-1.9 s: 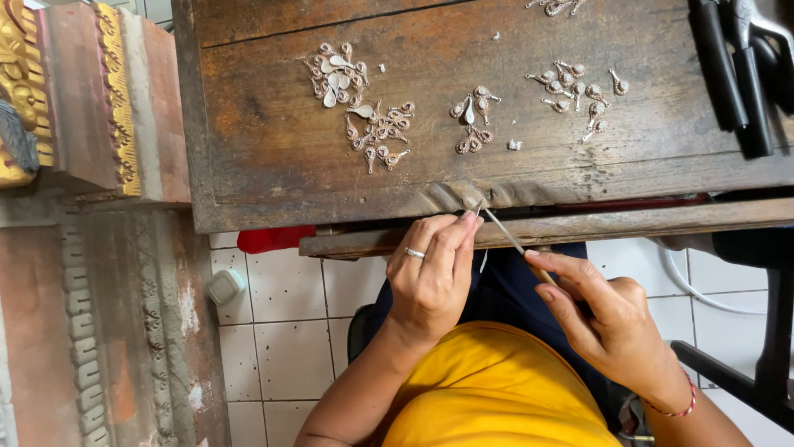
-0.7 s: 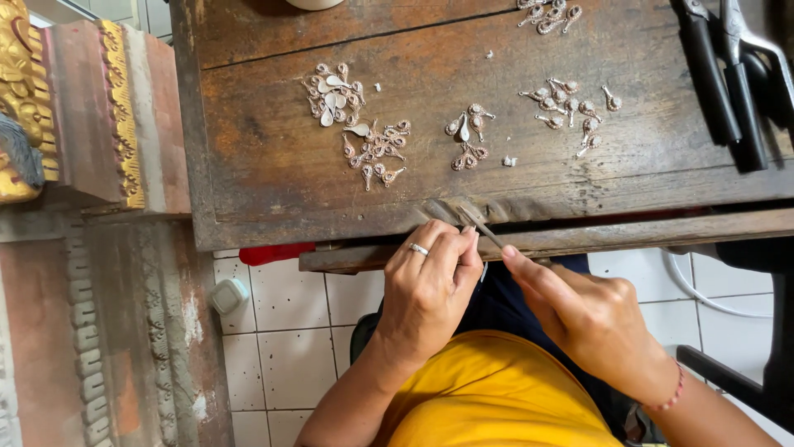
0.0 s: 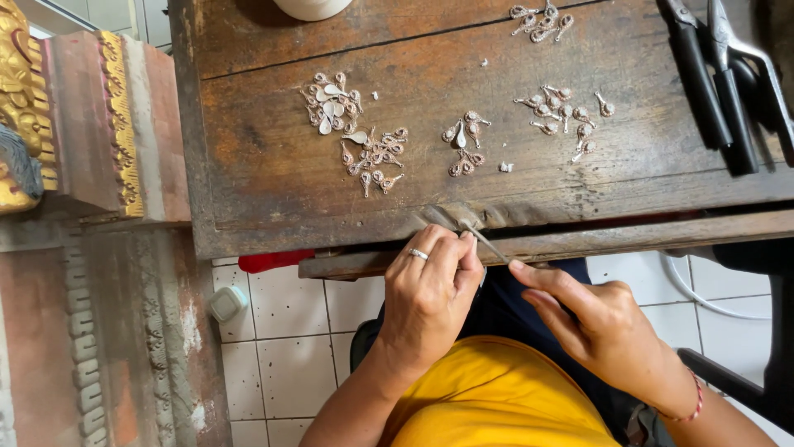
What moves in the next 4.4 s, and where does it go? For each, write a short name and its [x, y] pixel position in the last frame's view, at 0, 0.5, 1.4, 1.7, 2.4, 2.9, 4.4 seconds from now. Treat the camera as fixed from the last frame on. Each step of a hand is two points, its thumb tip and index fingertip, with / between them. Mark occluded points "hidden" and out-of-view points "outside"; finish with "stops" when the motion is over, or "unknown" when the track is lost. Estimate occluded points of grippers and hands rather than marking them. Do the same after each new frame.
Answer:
needle file with yellow wooden handle: [515, 267] [549, 252] [543, 245] [521, 238] [503, 264] [490, 247] [519, 272]
small silver teardrop jewelry piece: [468, 232] [477, 251] [495, 271] [473, 245] [463, 234] stops
left hand: [464, 237]/[468, 249] [471, 258]/[470, 266] [493, 281]/[491, 265] [466, 252]/[464, 246] [458, 237]/[463, 254] [460, 236]/[464, 247] [463, 242]/[466, 238]
right hand: [531, 306]/[516, 269] [525, 274]/[546, 223] [512, 256]/[503, 257] [504, 257]/[507, 213] [518, 293]/[502, 264] [509, 275]/[491, 249] [533, 303]/[521, 271]

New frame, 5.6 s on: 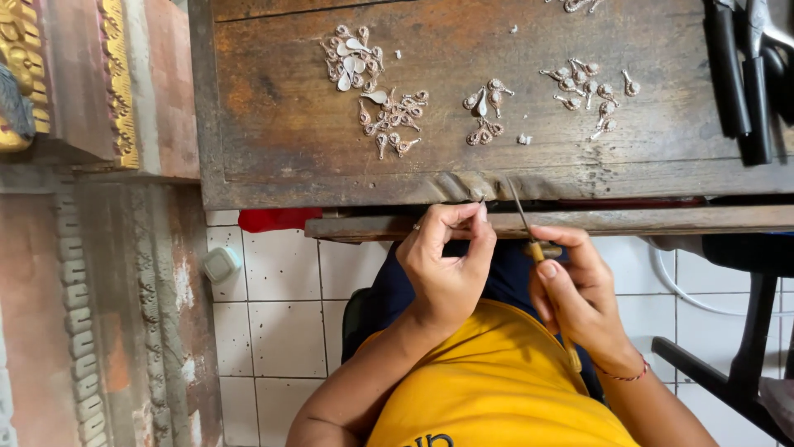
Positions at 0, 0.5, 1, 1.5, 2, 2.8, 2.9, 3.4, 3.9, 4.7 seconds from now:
needle file with yellow wooden handle: [535, 248] [503, 236] [500, 226] [504, 225] [500, 217] [522, 228] [527, 211] [572, 211] [634, 186] [586, 207]
small silver teardrop jewelry piece: [481, 202] [485, 205] [485, 205] [487, 203] hidden hidden hidden [473, 200] [482, 159] [540, 198]
left hand: [478, 210]/[474, 209] [477, 208]/[481, 210] [477, 205]/[482, 209] [478, 203]/[485, 211] [480, 206]/[485, 215] [486, 213]/[486, 230] [494, 206]/[492, 225] [468, 205]/[481, 190] [461, 175]/[484, 151] [530, 187]/[535, 194]
right hand: [549, 264]/[534, 226] [509, 251]/[497, 220] [509, 244]/[495, 211] [514, 246]/[499, 214] [517, 248]/[504, 212] [542, 259]/[530, 231] [537, 232]/[532, 206] [559, 226]/[577, 186] [617, 199]/[638, 153] [534, 204]/[555, 190]

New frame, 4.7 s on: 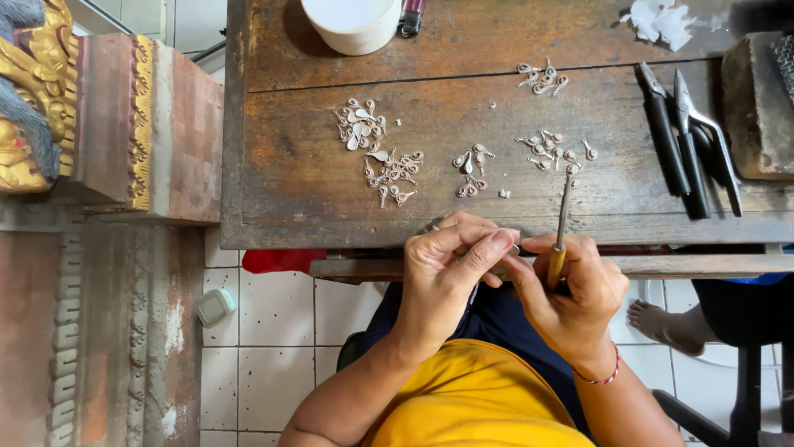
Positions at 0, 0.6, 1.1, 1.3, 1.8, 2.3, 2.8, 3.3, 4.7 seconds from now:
needle file with yellow wooden handle: [557, 255] [564, 246] [570, 255] [572, 254] [590, 256] [596, 251] [598, 241] [598, 256] [593, 285]
small silver teardrop jewelry piece: [516, 246] [522, 244] [516, 226] [523, 224] [540, 239] [545, 250] [550, 248] [552, 260] [539, 277]
left hand: [506, 236]/[511, 242] [518, 254]/[516, 243] [517, 237]/[520, 217] [516, 233]/[527, 209] [531, 245]/[542, 229] [540, 261]/[544, 241] [551, 258]/[540, 255] [555, 268]/[560, 257] [527, 285]/[536, 280]
right hand: [512, 251]/[530, 239] [534, 251]/[531, 239] [529, 259]/[544, 245] [530, 256]/[545, 242] [552, 252]/[555, 251] [562, 257]/[558, 265] [565, 246]/[557, 260] [571, 264]/[562, 269] [548, 283]/[556, 277]

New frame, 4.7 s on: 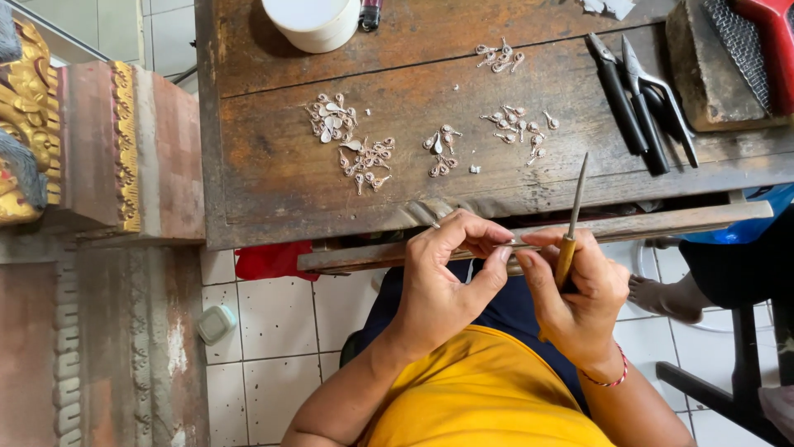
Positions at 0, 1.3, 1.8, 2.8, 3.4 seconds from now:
needle file with yellow wooden handle: [567, 248] [521, 258] [494, 268] [490, 274] [488, 273]
small silver teardrop jewelry piece: [514, 245] [474, 240] [447, 230] [452, 227] [453, 227]
left hand: [501, 251]/[508, 245] [480, 244]/[478, 256] [445, 233]/[444, 235] [448, 231]/[450, 244] [444, 233]/[448, 244]
right hand: [526, 251]/[532, 245] [499, 264]/[502, 236] [498, 283]/[491, 253] [500, 288]/[485, 267] [500, 302]/[489, 270]

